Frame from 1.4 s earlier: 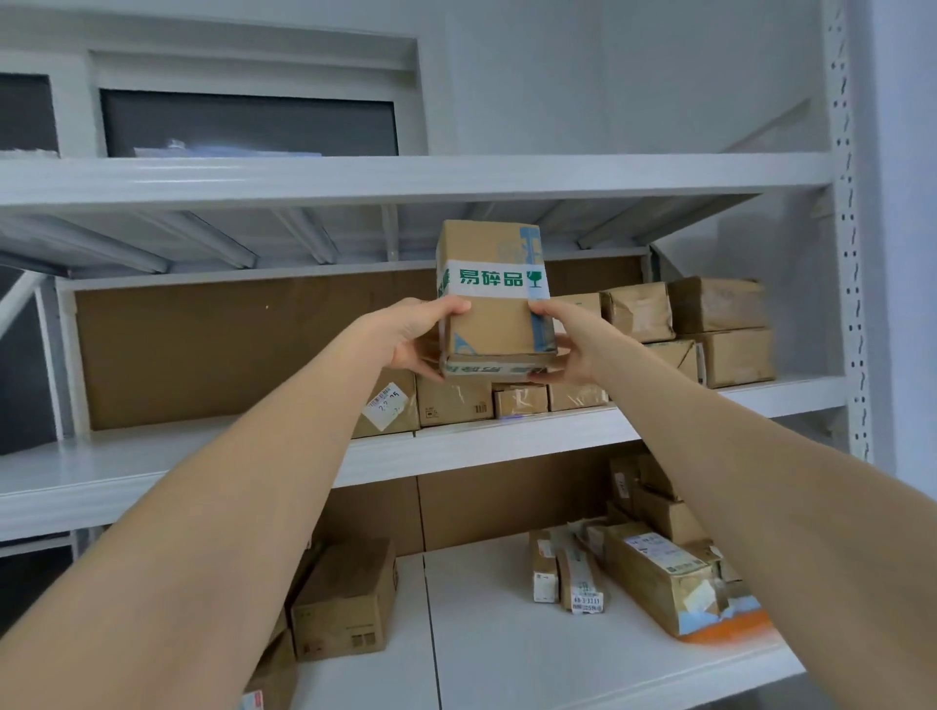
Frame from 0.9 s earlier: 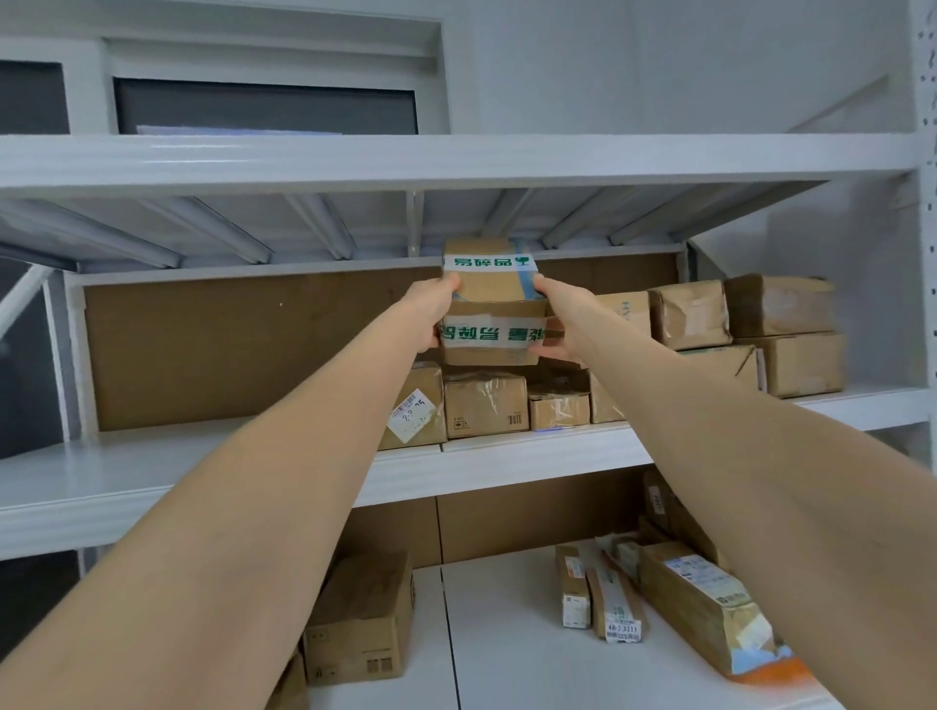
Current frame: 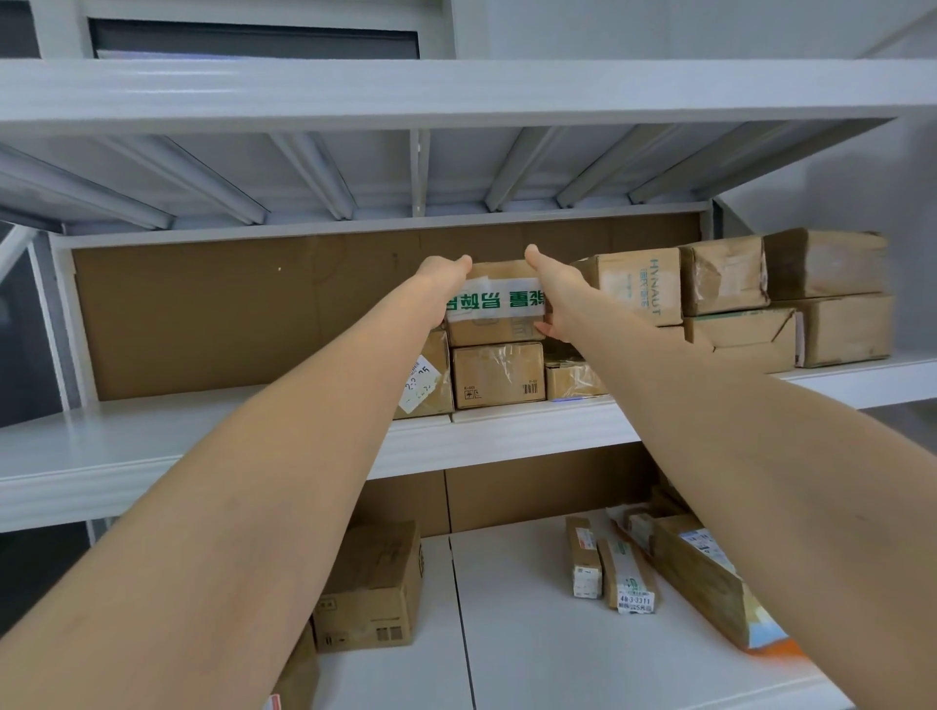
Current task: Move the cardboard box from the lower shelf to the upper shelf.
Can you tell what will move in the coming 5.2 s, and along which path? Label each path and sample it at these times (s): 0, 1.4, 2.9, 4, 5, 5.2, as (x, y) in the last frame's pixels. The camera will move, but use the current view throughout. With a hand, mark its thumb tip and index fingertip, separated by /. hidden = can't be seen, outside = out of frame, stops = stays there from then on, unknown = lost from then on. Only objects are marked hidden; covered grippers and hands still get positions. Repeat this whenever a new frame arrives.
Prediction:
cardboard box with printed QR codes: (370, 586) hidden (354, 572) (394, 606) (439, 674) (448, 694)
left hand: (467, 254)/(463, 276) (549, 389)/(549, 389) (372, 565)/(355, 575) (399, 568)/(389, 598) (434, 649)/(413, 652) (443, 682)/(425, 663)
right hand: (526, 251)/(534, 279) (596, 395)/(613, 386) (377, 556)/(404, 578) (430, 577)/(449, 628) (467, 672)/(500, 694) (472, 690)/(505, 697)

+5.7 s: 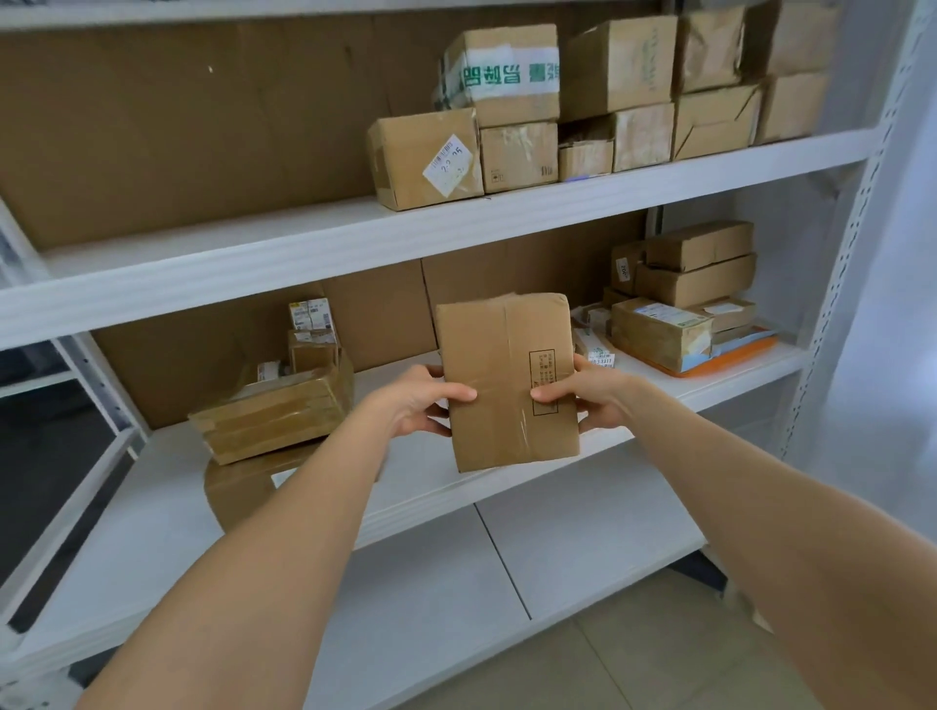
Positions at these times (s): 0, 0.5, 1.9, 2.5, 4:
cardboard box with printed QR codes: (508, 381) (490, 361) (277, 119) (306, 172) (306, 180)
left hand: (479, 401)/(466, 384) (453, 376)/(425, 336) (209, 56)/(216, 110) (255, 124)/(253, 135) (454, 260)/(458, 256)
right hand: (530, 403)/(539, 367) (518, 347)/(534, 337) (310, 64)/(345, 78) (344, 113)/(357, 117) (489, 247)/(513, 225)

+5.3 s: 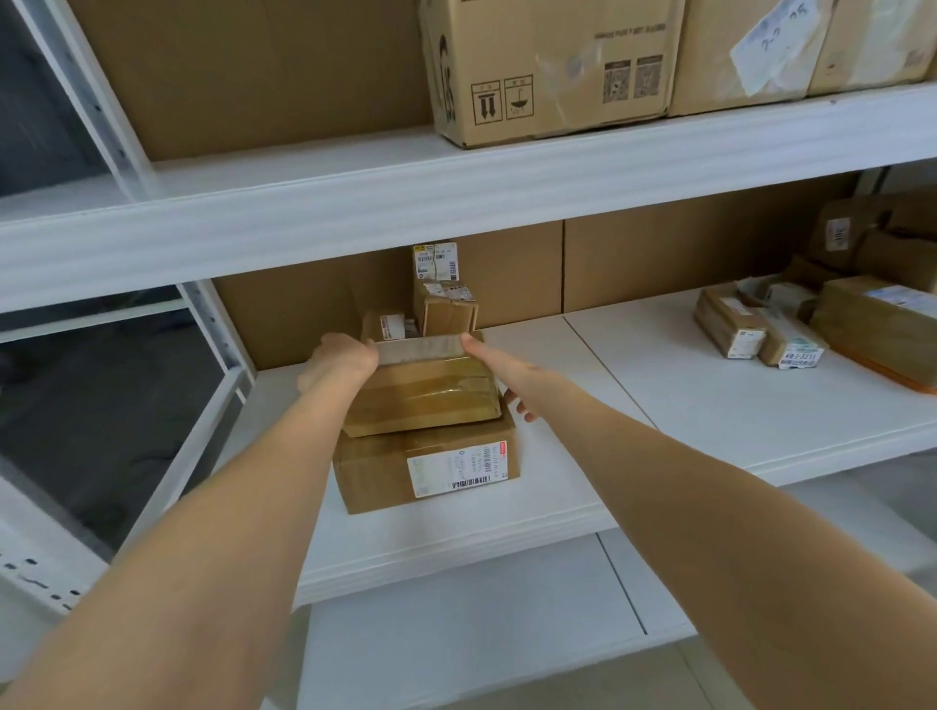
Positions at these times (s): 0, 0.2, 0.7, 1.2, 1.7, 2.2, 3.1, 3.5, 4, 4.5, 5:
yellowish taped box with white label: (420, 385) (428, 381) (548, 360) (666, 363) (617, 383) (613, 390) (680, 382) (699, 388) (697, 410) (697, 413) (716, 410)
long brown box with shipping label and white sticker: (426, 461) (426, 461) (426, 461) (426, 461) (435, 447) (485, 432) (561, 406) (577, 415) (573, 414) (595, 414) (621, 406)
left hand: (368, 338)/(344, 357) (362, 329)/(341, 352) (509, 320)/(460, 309) (545, 360)/(515, 347) (501, 459)/(490, 373) (566, 430)/(540, 365) (612, 363)/(560, 334) (622, 377)/(570, 349) (608, 416)/(554, 367) (592, 371)/(564, 395) (615, 379)/(597, 410)
right hand: (465, 334)/(494, 363) (474, 333)/(499, 364) (594, 316)/(607, 338) (725, 330)/(725, 363) (661, 386)/(665, 406) (647, 372)/(707, 372) (656, 389)/(712, 379) (661, 391)/(733, 383) (645, 411)/(720, 402) (682, 387)/(703, 423) (698, 400)/(712, 433)

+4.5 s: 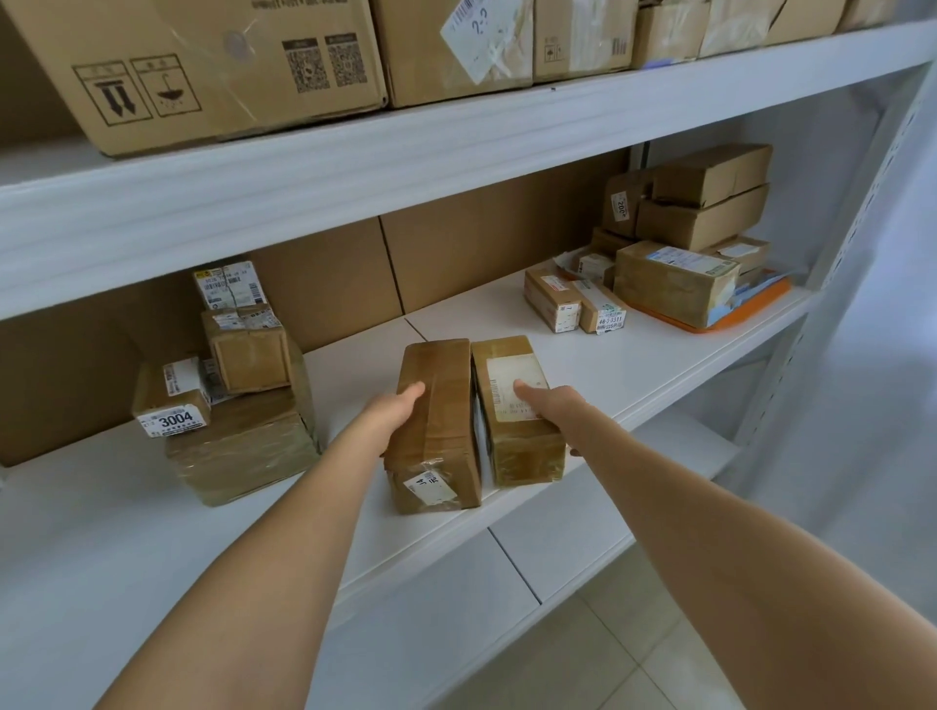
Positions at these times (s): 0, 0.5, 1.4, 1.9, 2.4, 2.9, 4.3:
yellowish taped box with white label: (517, 408) (530, 403) (775, 342) outside outside outside outside
long brown box with shipping label and white sticker: (435, 425) (456, 412) (695, 341) outside outside hidden outside
left hand: (424, 380)/(405, 409) (445, 385)/(437, 419) (683, 348)/(608, 333) (930, 229)/(796, 204) outside outside outside
right hand: (509, 379)/(537, 406) (524, 389)/(545, 415) (779, 340)/(773, 372) outside outside outside outside

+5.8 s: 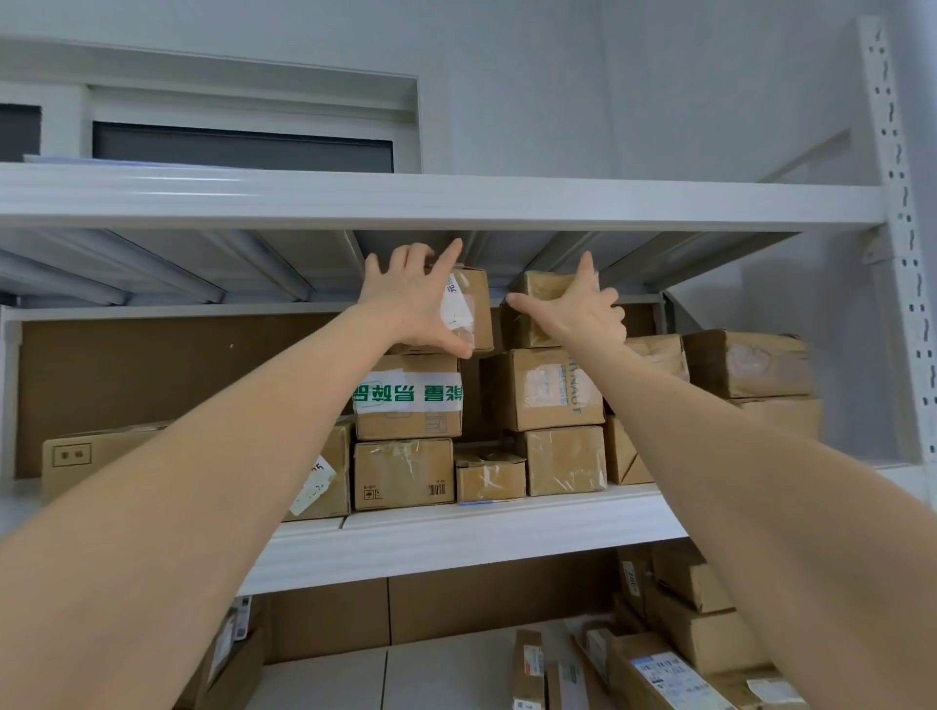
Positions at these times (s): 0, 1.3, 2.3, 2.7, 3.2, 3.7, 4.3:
long brown box with shipping label and white sticker: (447, 310) (415, 314) stops
left hand: (467, 345)/(454, 236) (421, 344)/(328, 290) (387, 375)/(343, 333) (347, 368)/(331, 323) (335, 471)/(353, 450) (300, 652)/(324, 637) outside/(199, 696)
right hand: (511, 294)/(589, 252) (493, 337)/(590, 291) (497, 346)/(559, 303) (462, 376)/(489, 332) (412, 476)/(434, 435) (364, 632)/(373, 606) outside/(303, 660)

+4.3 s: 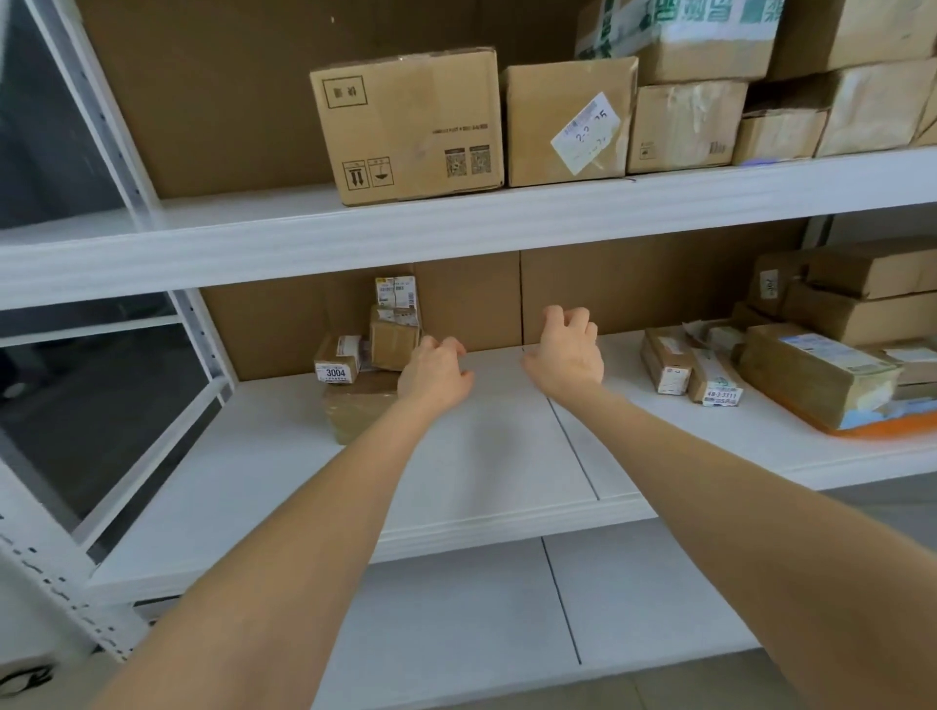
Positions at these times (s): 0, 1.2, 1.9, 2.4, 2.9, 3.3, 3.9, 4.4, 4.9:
small box labelled 3004: (338, 359) (347, 355) (360, 339) (411, 320) (567, 332) (719, 327) outside outside outside
small taped box with labels on top: (394, 338) (386, 339) (395, 333) (451, 314) (624, 325) (806, 334) outside outside outside
left hand: (467, 365)/(460, 347) (363, 364)/(326, 350) (371, 337)/(350, 347) (434, 307)/(415, 314) (565, 333)/(556, 340) (698, 341)/(669, 333) (908, 100)/(823, 133) outside outside
right hand: (537, 352)/(547, 320) (364, 332)/(415, 318) (407, 314)/(428, 338) (453, 307)/(472, 321) (620, 352)/(625, 348) (771, 371)/(772, 353) outside outside outside

